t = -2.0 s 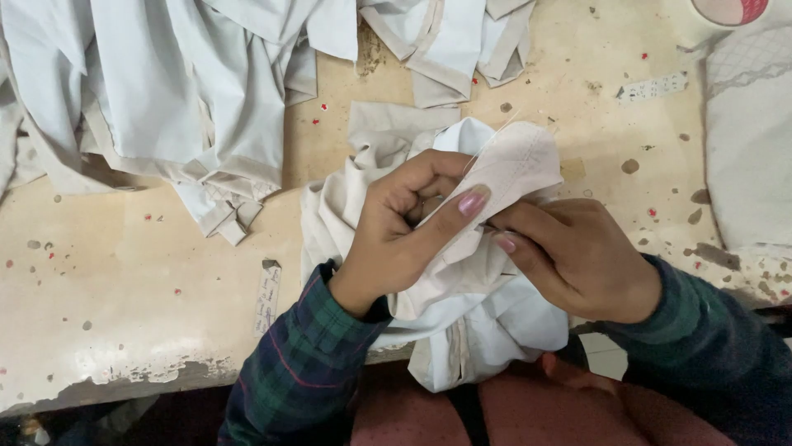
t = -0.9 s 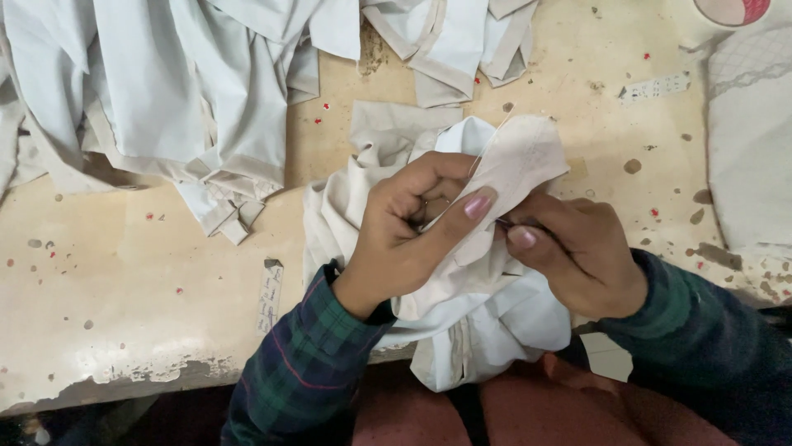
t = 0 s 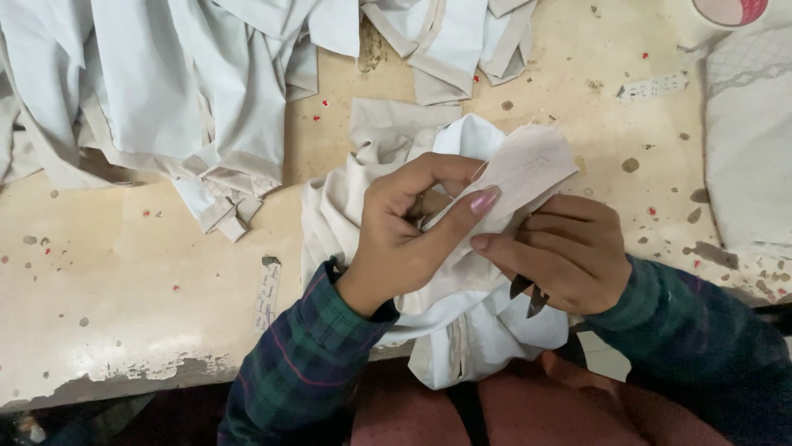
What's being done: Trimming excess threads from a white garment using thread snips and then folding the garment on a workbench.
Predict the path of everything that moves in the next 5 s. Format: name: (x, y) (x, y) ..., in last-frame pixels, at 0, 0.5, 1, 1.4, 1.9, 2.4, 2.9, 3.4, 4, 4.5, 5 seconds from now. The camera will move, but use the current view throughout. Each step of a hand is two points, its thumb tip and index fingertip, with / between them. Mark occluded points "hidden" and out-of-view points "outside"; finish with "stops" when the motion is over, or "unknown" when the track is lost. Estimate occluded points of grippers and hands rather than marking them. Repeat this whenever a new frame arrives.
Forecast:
black and green thread snips: (530, 290) (562, 265) (535, 283) (555, 229) (513, 209) (550, 219) (551, 230) (526, 221) (550, 233) (593, 216) (561, 227)
left hand: (484, 199)/(485, 182) (477, 191)/(476, 177) (482, 190)/(477, 177) (481, 188)/(477, 174) (478, 187)/(478, 175) (479, 189)/(475, 183) (482, 187)/(470, 198) (482, 188)/(473, 196) (486, 191)/(477, 198) (483, 186)/(470, 192) (496, 200)/(485, 199)
right hand: (495, 242)/(484, 237) (492, 244)/(502, 224) (492, 246)/(488, 232) (541, 232)/(504, 216) (520, 220)/(498, 203) (530, 219)/(510, 214) (526, 223)/(505, 213) (519, 229)/(502, 216) (523, 227)/(507, 217) (532, 216)/(642, 211) (510, 217)/(516, 221)

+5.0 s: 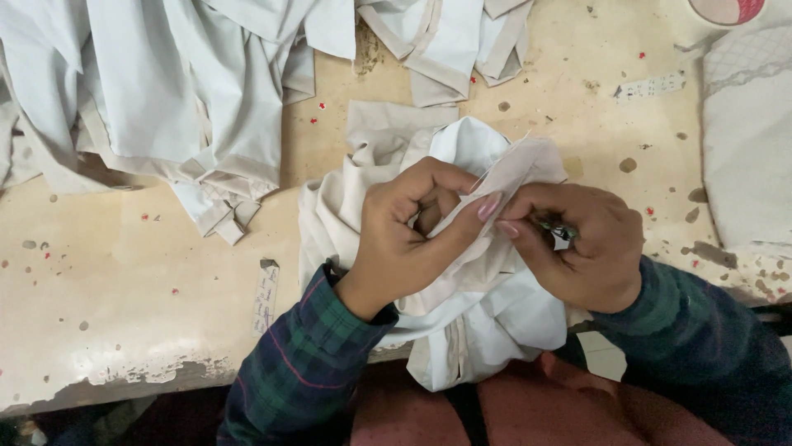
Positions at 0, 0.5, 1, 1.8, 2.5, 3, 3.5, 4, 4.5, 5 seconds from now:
black and green thread snips: (556, 229) (664, 204) (540, 253) (583, 201) (566, 234) (557, 237) (502, 238) (503, 237) (615, 215) (567, 256)
left hand: (489, 203)/(478, 202) (492, 203)/(480, 203) (492, 204)/(481, 203) (489, 210)/(478, 226) (484, 205)/(458, 231) (478, 199)/(473, 218) (483, 203)/(474, 222) (485, 202)/(475, 222) (486, 199)/(474, 222) (487, 206)/(478, 212)
right hand: (504, 220)/(511, 223) (635, 187)/(596, 187) (547, 219)/(514, 237) (541, 195)/(537, 196) (555, 241)/(516, 222) (535, 235)/(506, 226) (511, 248)/(495, 235) (511, 245)/(497, 237) (640, 195)/(609, 200) (499, 238)/(515, 220)

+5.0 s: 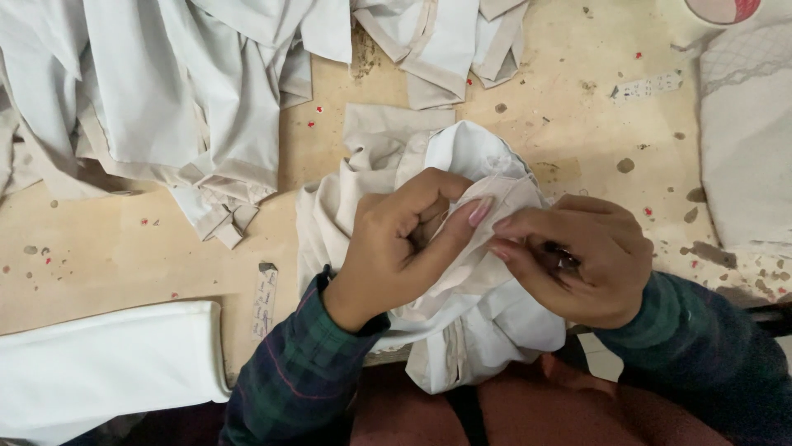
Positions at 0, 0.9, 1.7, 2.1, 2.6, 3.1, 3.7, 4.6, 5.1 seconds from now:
black and green thread snips: (561, 258) (567, 225) (542, 219) (542, 221) (650, 214) (509, 220) (542, 224) (596, 214) (557, 238)
left hand: (478, 209)/(470, 215) (478, 205)/(489, 198) (476, 203)/(478, 223) (477, 204)/(481, 224) (476, 199)/(470, 228) (472, 200)/(466, 226) (479, 204)/(469, 234) (496, 212)/(479, 242) (485, 205)/(466, 234)
right hand: (492, 241)/(508, 222) (544, 224)/(520, 218) (525, 224)/(518, 218) (526, 225)/(519, 216) (667, 202)/(625, 183) (514, 232)/(512, 225) (522, 224)/(518, 227) (550, 189)/(561, 184) (541, 244)/(516, 237)

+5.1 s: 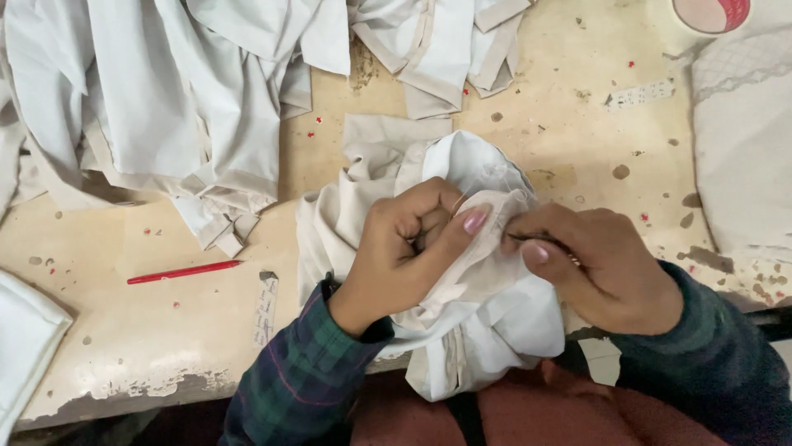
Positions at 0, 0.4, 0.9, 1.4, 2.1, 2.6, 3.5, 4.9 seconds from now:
black and green thread snips: (551, 245) (533, 239) (533, 237) (529, 235) (545, 241) (557, 246) (521, 266) (596, 211)
left hand: (478, 214)/(460, 242) (478, 214)/(451, 242) (478, 214)/(457, 242) (477, 212)/(441, 247) (481, 219)/(469, 243) (476, 206)/(464, 233) (485, 216)/(462, 246) (486, 216)/(475, 240)
right hand: (535, 251)/(511, 245) (520, 248)/(498, 234) (517, 246)/(494, 236) (511, 245)/(497, 238) (479, 249)/(501, 258) (488, 243)/(511, 217) (528, 234)/(514, 239) (561, 182)/(564, 209)

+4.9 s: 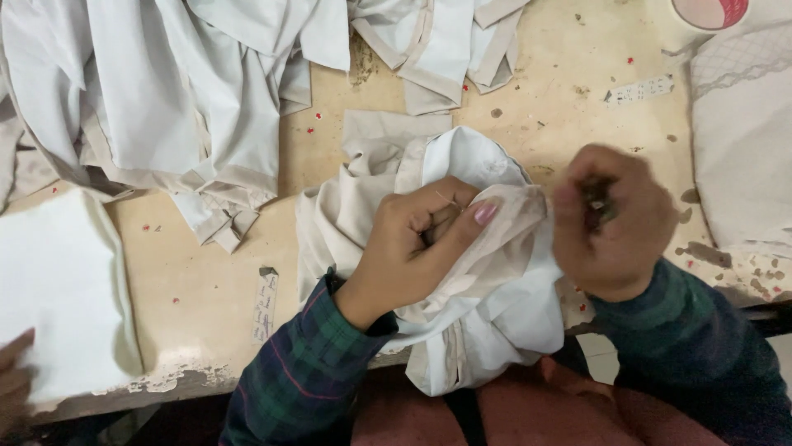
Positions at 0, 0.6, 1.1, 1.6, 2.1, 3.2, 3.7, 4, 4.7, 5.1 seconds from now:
white and beige garment: (458, 273) (459, 269) (459, 270) (461, 272) (470, 269) (469, 246) (470, 258) (475, 263) (450, 246) (450, 248)
black and green thread snips: (598, 204) (529, 205) (521, 196) (582, 195) (688, 149) (759, 110) (701, 124) (644, 113) (459, 261) hidden
left hand: (489, 209)/(478, 233) (469, 192)/(477, 207) (474, 199)/(484, 211) (483, 204)/(488, 219) (474, 232)/(405, 258) (400, 210)/(347, 206) (397, 255)/(404, 215) (487, 217)/(466, 235) (459, 188)/(443, 224) (461, 190)/(442, 227)
right hand: (564, 176)/(565, 203) (519, 215)/(518, 187) (517, 211)/(516, 182) (562, 205)/(566, 153) (628, 136)/(637, 151) (715, 78)/(706, 108) (648, 104)/(650, 131) (613, 106)/(606, 98) (470, 272)/(455, 255) (470, 269)/(454, 254)

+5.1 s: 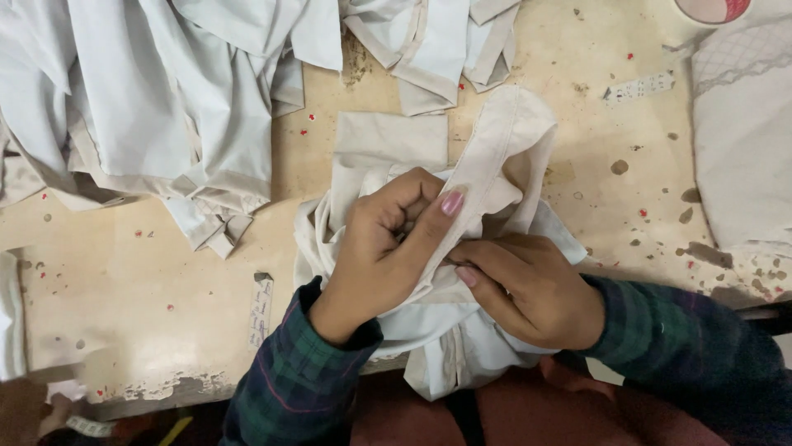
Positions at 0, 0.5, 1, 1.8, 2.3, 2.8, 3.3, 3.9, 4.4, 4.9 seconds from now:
black and green thread snips: hidden hidden hidden (463, 261) (501, 275) (507, 281) (509, 284) (509, 277) (571, 245) (527, 270)
left hand: (456, 196)/(437, 234) (456, 198)/(441, 233) (459, 197)/(448, 232) (472, 204)/(461, 234) (463, 202)/(457, 232) (463, 205)/(455, 235) (466, 208)/(452, 239) (470, 208)/(450, 240) (462, 207)/(445, 239) (475, 213)/(455, 243)
right hand: (466, 274)/(451, 259) (466, 275)/(450, 260) (467, 271)/(452, 257) (475, 269)/(460, 272) (475, 273)/(459, 266) (475, 269)/(466, 259) (474, 267)/(461, 256) (480, 267)/(468, 265) (599, 196)/(575, 202) (476, 260)/(489, 244)

